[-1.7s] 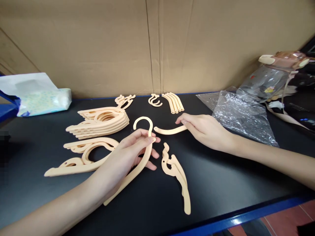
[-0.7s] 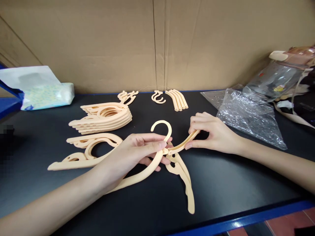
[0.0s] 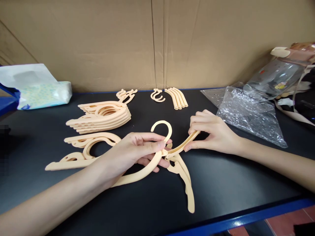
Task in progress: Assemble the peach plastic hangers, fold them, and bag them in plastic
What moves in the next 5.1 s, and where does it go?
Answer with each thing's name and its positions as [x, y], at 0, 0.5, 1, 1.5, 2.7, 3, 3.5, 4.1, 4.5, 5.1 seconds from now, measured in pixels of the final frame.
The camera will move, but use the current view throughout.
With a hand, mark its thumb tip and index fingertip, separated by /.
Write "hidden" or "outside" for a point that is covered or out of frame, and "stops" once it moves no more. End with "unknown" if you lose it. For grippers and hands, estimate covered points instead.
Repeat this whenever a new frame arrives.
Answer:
peach hanger arm with hook: [149, 168] [151, 169] [152, 165] [159, 139] [176, 151] [175, 141] [171, 134] [177, 135] [174, 135] [176, 134]
curved peach hanger arm: [185, 144] [185, 145] [185, 145] [186, 121] [163, 133] [163, 124] [166, 121] [171, 121] [171, 120] [172, 118]
left hand: [172, 143]/[176, 144] [173, 144]/[172, 150] [173, 141]/[169, 148] [170, 143]/[168, 130] [175, 158]/[191, 146] [167, 147]/[176, 139] [160, 143]/[165, 133] [168, 151]/[173, 138] [165, 156]/[177, 152] [168, 162]/[175, 159]
right hand: [183, 151]/[194, 141] [184, 151]/[195, 142] [183, 148]/[196, 143] [185, 120]/[200, 129] [186, 149]/[175, 141] [186, 141]/[182, 137] [183, 135]/[182, 131] [183, 140]/[177, 134] [184, 135]/[181, 136] [187, 134]/[185, 135]

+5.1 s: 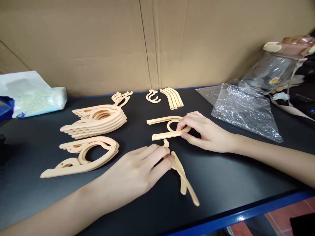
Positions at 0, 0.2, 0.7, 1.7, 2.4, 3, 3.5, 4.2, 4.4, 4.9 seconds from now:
peach hanger arm with hook: [171, 134] [173, 137] [177, 138] [178, 136] [183, 143] [183, 144] [182, 144] [184, 145] [184, 145] [182, 145]
curved peach hanger arm: [166, 119] [169, 119] [173, 122] [172, 128] [173, 122] [172, 122] [172, 120] stops
notched peach hanger extension: [182, 173] [183, 170] [177, 170] [156, 158] [149, 156] [149, 158] [148, 155] [155, 158] [154, 159] [152, 163]
left hand: [163, 163]/[171, 160] [159, 162]/[177, 154] [157, 160]/[178, 181] [159, 159]/[161, 162] [156, 157]/[164, 155] [151, 153]/[156, 157] [161, 154]/[158, 154] [166, 156]/[161, 163] [165, 157]/[162, 163] [164, 156]/[152, 168]
right hand: [182, 134]/[180, 135] [182, 138]/[182, 137] [178, 143]/[174, 141] [180, 140]/[178, 138] [179, 148]/[168, 129] [181, 155]/[182, 149] [182, 153]/[178, 147] [185, 153]/[181, 149] [185, 153]/[181, 149] [183, 153]/[177, 150]

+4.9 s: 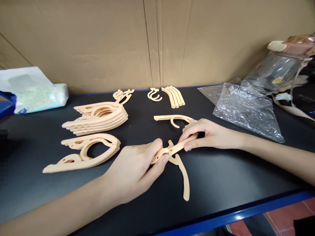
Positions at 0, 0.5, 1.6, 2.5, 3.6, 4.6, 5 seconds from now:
peach hanger arm with hook: [183, 144] [183, 144] [181, 145] [180, 146] [184, 153] [173, 144] [171, 140]
curved peach hanger arm: [173, 117] [173, 117] [173, 116] [173, 119] [170, 120] [172, 118] [169, 126]
notched peach hanger extension: [154, 160] [157, 159] [163, 152] hidden [167, 156] [165, 138] [160, 132]
left hand: [165, 154]/[153, 165] [176, 161]/[158, 163] [165, 153]/[159, 160] [164, 156]/[165, 154] [166, 155]/[176, 149] [167, 146]/[165, 137] [159, 135]/[160, 132]
right hand: [184, 151]/[178, 148] [183, 152]/[178, 149] [181, 154]/[177, 149] [178, 154]/[175, 151] [183, 165]/[170, 133] [183, 135]/[169, 131] [183, 136]/[167, 135]

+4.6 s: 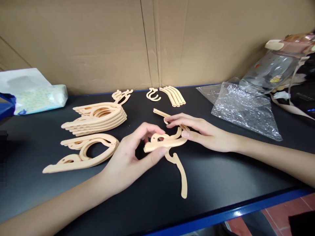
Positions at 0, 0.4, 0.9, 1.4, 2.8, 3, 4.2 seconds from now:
peach hanger arm with hook: [170, 143] [169, 140] [169, 137] [159, 140] [146, 133] [146, 134] [130, 129]
curved peach hanger arm: [169, 118] [167, 126] [166, 122] [173, 136] [171, 153] [171, 153] [159, 154]
notched peach hanger extension: [162, 138] [158, 132] [158, 131] [161, 137] [153, 121] [153, 122] [138, 124]
notched peach hanger extension: [179, 165] [179, 165] [179, 165] [179, 165] [174, 174] [194, 163] [205, 138]
left hand: [164, 145]/[163, 136] [157, 135]/[159, 132] [161, 144]/[162, 132] [162, 145]/[165, 136] [153, 134]/[157, 127] [155, 136]/[156, 128] [172, 154]/[177, 156]
right hand: [180, 134]/[167, 131] [181, 136]/[164, 134] [179, 125]/[171, 126] [180, 134]/[163, 133] [181, 182]/[180, 175] [198, 163]/[204, 169] [193, 143]/[205, 147]

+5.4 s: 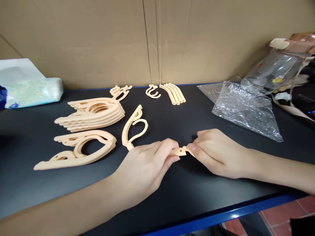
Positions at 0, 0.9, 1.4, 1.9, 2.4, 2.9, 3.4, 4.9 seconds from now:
curved peach hanger arm: [158, 153] [157, 153] [158, 153] [157, 151] [160, 151] [159, 152] [161, 155] [165, 156]
notched peach hanger extension: [193, 149] [193, 156] [197, 159] [198, 159] [200, 159] [199, 164] [198, 169] [175, 145]
left hand: [175, 153]/[177, 155] [177, 157]/[175, 164] [177, 157]/[174, 163] [175, 155]/[174, 159] [177, 157]/[176, 161] [177, 160]/[176, 164] [178, 163]/[177, 168] [171, 166]/[194, 166]
right hand: [186, 145]/[203, 162] [191, 158]/[201, 165] [186, 165]/[203, 166] [180, 167]/[199, 164] [185, 158]/[203, 165] [183, 168]/[194, 167] [181, 170]/[199, 169] [186, 149]/[182, 149]

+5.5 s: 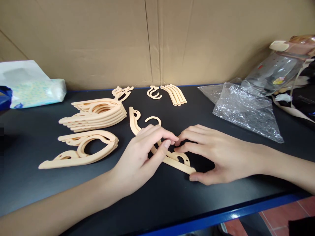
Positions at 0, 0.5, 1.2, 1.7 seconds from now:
peach hanger arm with hook: [133, 126] [167, 164] [171, 165] [175, 161]
curved peach hanger arm: [172, 162] [199, 142] [182, 141] [178, 134]
notched peach hanger extension: [136, 121] [165, 157] [161, 154] [162, 156]
notched peach hanger extension: [177, 155] [194, 126] [175, 141] [167, 136]
left hand: [168, 139]/[177, 143] [159, 138]/[176, 143] [167, 155]/[185, 136] [179, 161]/[172, 131]
right hand: [190, 175]/[179, 158] [199, 128]/[188, 132] [187, 138]/[186, 138] [182, 163]/[170, 141]

